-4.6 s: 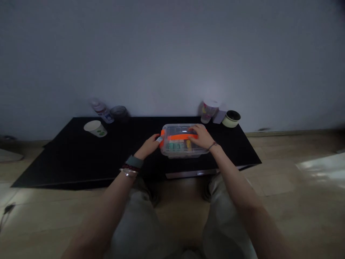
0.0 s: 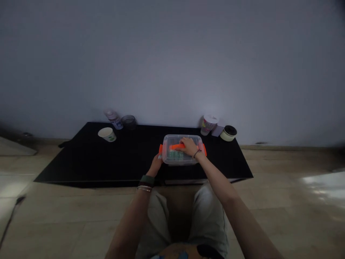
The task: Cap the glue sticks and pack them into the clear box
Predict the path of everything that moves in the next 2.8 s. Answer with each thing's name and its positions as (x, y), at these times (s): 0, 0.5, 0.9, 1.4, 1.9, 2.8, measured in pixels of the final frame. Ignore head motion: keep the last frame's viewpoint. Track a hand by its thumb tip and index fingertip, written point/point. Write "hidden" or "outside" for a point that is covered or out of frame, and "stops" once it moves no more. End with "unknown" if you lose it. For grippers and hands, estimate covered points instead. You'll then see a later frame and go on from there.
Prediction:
clear plastic box with orange latches: (182, 153) (176, 149) (171, 147) (172, 147) (166, 145) (157, 142)
clear lid with orange handle: (183, 147) (220, 147) (217, 153) stops
green glue stick with white cap: (181, 155) (181, 155) (181, 155) (171, 151) (187, 135) (198, 149)
right hand: (175, 146)/(180, 145) (214, 139)/(219, 143) (211, 145)/(213, 144) (164, 150)/(164, 148) (190, 132)/(189, 131) (193, 145)/(194, 146)

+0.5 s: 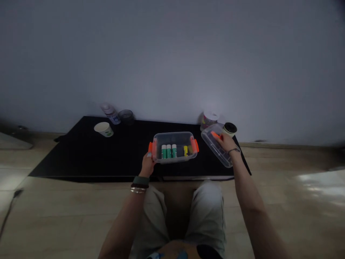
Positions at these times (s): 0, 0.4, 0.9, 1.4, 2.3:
clear plastic box with orange latches: (175, 146) (170, 143) (170, 144) (164, 142) (155, 138)
clear lid with orange handle: (219, 145) (216, 151) stops
green glue stick with white cap: (174, 151) (174, 151) (169, 148) (185, 132) (197, 146)
right hand: (213, 137)/(218, 140) (210, 142)/(212, 142) (162, 146)/(163, 144) (189, 128)/(188, 127) (192, 142)/(193, 143)

